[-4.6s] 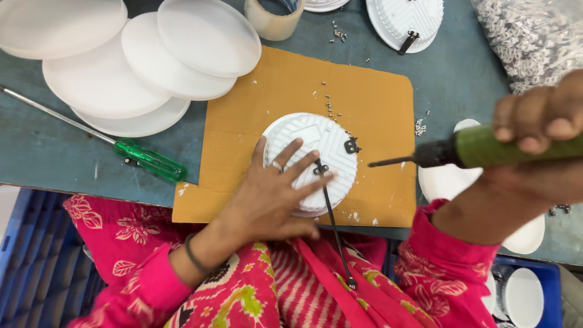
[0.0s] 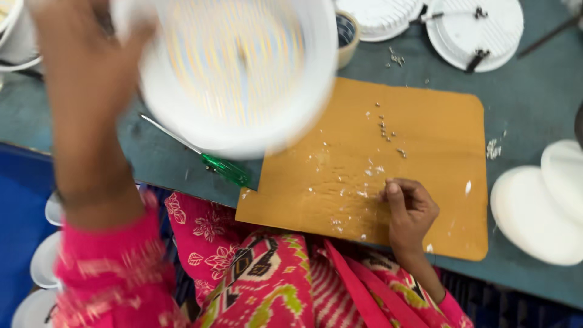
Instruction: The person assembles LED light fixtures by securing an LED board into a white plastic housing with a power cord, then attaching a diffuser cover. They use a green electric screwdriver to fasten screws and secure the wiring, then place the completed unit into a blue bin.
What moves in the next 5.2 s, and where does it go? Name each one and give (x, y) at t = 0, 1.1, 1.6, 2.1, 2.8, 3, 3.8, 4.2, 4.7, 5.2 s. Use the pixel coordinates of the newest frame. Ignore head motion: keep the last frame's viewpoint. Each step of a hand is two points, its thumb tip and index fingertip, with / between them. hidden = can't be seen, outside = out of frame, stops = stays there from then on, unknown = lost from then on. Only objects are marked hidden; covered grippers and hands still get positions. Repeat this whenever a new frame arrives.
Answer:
white round housing with LED board: (228, 59) (348, 210) (348, 212) (348, 213) (348, 214) (347, 215) (353, 214) (356, 213) stops
left hand: (187, 51)/(155, 28) (338, 263)/(332, 220) (337, 260)/(333, 224) (335, 260)/(334, 226) (335, 262)/(339, 226) (336, 262)/(340, 225) (345, 262)/(341, 226) (346, 259)/(342, 225) (350, 252)/(344, 226) (350, 254)/(344, 225)
right hand: (393, 184)/(391, 183) (352, 252)/(366, 214) (361, 245)/(366, 213) (370, 247)/(365, 211) (359, 249)/(366, 215) (355, 249)/(365, 221) (360, 252)/(369, 229) (363, 254)/(370, 231) (369, 258)/(369, 232) (369, 257)/(364, 229)

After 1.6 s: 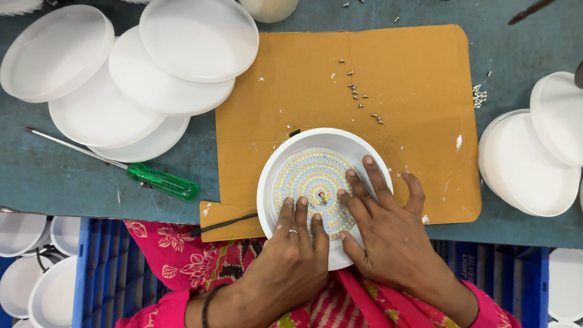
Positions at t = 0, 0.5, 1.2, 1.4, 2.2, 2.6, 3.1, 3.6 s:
white round housing with LED board: (324, 197) (325, 197) (325, 199) (324, 200) (331, 197) (333, 196) stops
left hand: (320, 253)/(310, 214) (318, 252)/(312, 214) (319, 254)/(317, 214) (320, 254)/(318, 213) (329, 251)/(320, 213) (330, 248)/(320, 212) (333, 239)/(322, 211) (334, 241)/(323, 211)
right hand: (344, 232)/(345, 193) (354, 232)/(344, 192) (342, 237)/(345, 197) (338, 237)/(345, 204) (344, 238)/(350, 211) (347, 239)/(351, 212) (354, 241)/(351, 212) (354, 241)/(345, 211)

